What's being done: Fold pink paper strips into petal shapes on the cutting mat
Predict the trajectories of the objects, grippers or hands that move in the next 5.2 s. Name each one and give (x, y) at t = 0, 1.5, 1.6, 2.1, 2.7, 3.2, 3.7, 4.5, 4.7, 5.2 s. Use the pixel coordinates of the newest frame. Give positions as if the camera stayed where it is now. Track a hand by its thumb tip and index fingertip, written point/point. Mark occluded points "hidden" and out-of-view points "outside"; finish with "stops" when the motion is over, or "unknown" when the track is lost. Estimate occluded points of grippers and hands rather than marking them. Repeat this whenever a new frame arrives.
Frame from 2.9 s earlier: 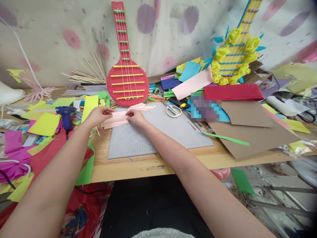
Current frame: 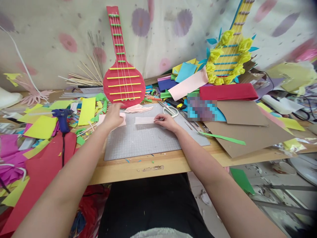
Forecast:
left hand: (122, 119)/(125, 108) (138, 121)/(134, 115) (139, 122)/(134, 115) (138, 123)/(134, 115) (139, 123)/(143, 123) (146, 125)/(143, 123) (147, 125)/(143, 122) (141, 126)/(141, 121) (131, 125)/(135, 120) (138, 123)/(140, 120)
right hand: (155, 122)/(155, 122) (154, 118)/(155, 111) (154, 117)/(155, 111) (153, 118)/(154, 114) (154, 118)/(155, 114) (153, 117)/(154, 117) (152, 123)/(152, 114) (150, 123)/(146, 117) stops

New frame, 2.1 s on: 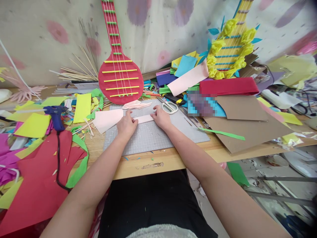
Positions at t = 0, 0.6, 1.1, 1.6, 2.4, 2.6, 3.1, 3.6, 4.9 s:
left hand: (136, 120)/(132, 112) (137, 120)/(141, 119) (144, 122)/(142, 119) (145, 122)/(141, 119) (139, 122)/(139, 118) (129, 121)/(133, 116) (136, 120)/(138, 116) (138, 117)/(139, 118) (137, 118)/(137, 112)
right hand: (152, 114)/(153, 110) (152, 114)/(153, 110) (151, 113)/(153, 113) (151, 119)/(150, 110) (148, 120)/(145, 113) (148, 120)/(144, 113) (148, 118)/(144, 114) (149, 114)/(147, 115) (147, 116)/(144, 117)

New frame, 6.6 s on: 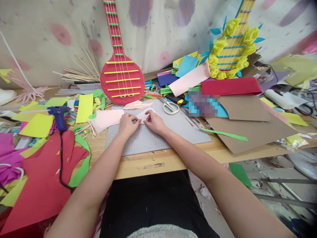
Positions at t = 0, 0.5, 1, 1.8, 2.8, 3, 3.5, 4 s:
left hand: (140, 120)/(138, 121) (141, 121)/(139, 122) (141, 121)/(142, 120) (145, 122)/(142, 121) (135, 121)/(140, 116) (135, 125)/(143, 121) (144, 122)/(144, 122) (145, 122)/(145, 120)
right hand: (145, 121)/(145, 115) (145, 120)/(145, 119) (144, 121)/(145, 121) (147, 121)/(146, 119) (151, 124)/(147, 123) (156, 119)/(150, 121) (154, 120)/(149, 121) (151, 119)/(148, 118)

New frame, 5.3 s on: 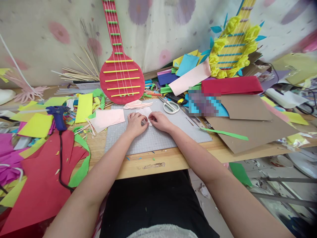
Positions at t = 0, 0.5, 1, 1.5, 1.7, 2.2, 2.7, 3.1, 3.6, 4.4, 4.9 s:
left hand: (148, 123)/(147, 122) (149, 123)/(147, 122) (151, 125)/(147, 121) (145, 123)/(147, 122) (140, 122)/(147, 121) (137, 121)/(142, 115) (139, 123)/(143, 116) (143, 120)/(143, 118) (130, 123)/(138, 117) (135, 124)/(141, 113) (137, 124)/(144, 119)
right hand: (152, 121)/(149, 120) (152, 121)/(149, 120) (152, 121)/(149, 120) (149, 123)/(148, 120) (149, 124)/(148, 119) (149, 124)/(147, 122) (157, 117)/(153, 117) (151, 120)/(148, 117) (153, 119)/(147, 112) (147, 117)/(148, 118) (147, 117)/(149, 118)

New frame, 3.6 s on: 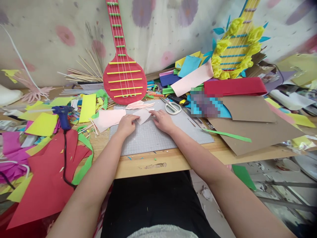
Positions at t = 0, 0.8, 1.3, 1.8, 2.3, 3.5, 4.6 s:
pale pink paper square: (143, 116) (146, 114) (146, 114) (145, 114) (146, 114) (148, 115) (149, 118)
left hand: (132, 123)/(140, 117) (137, 124)/(143, 113) (139, 124)/(146, 120) (140, 123)/(147, 121) (140, 121)/(147, 122) (140, 119)/(145, 117) (146, 121)/(148, 109)
right hand: (155, 120)/(149, 113) (149, 118)/(150, 119) (149, 117)/(151, 119) (149, 117)/(151, 116) (152, 118)/(150, 113) (154, 119)/(151, 118) (153, 121)/(151, 119)

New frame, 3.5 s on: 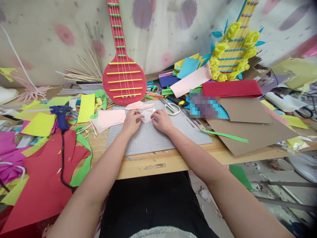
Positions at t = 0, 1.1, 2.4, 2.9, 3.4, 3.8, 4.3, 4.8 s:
left hand: (140, 120)/(144, 117) (146, 121)/(148, 110) (148, 125)/(150, 122) (149, 129)/(149, 121) (150, 131)/(151, 122) (152, 133)/(152, 122) stops

